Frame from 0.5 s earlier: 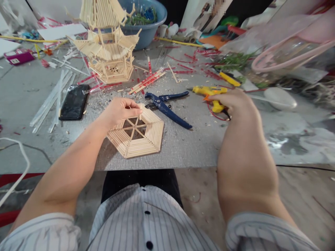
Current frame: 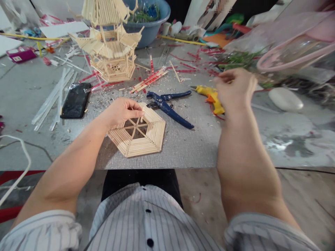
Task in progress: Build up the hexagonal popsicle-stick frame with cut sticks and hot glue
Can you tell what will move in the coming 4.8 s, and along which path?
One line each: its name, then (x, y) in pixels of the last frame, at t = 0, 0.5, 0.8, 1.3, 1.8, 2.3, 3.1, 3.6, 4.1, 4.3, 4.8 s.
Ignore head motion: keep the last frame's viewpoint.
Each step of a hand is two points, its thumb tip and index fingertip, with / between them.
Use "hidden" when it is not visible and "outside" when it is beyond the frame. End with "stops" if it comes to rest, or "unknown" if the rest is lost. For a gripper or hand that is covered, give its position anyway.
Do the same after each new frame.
short cut wooden stick: (142, 108) (149, 109) (149, 109) (151, 122) (150, 123) stops
left hand: (144, 115)/(140, 116) (147, 112)/(143, 114) (147, 112)/(144, 115) (142, 131)/(142, 132) (141, 136)/(140, 137) (141, 136)/(139, 137) (141, 137)/(140, 138) (142, 138)/(140, 138) (140, 137)/(140, 139) stops
right hand: (212, 84)/(212, 83) (150, 114)/(152, 113) (151, 112)/(152, 113) (156, 113)/(156, 115) (156, 115)/(156, 117) (153, 125)/(150, 122) stops

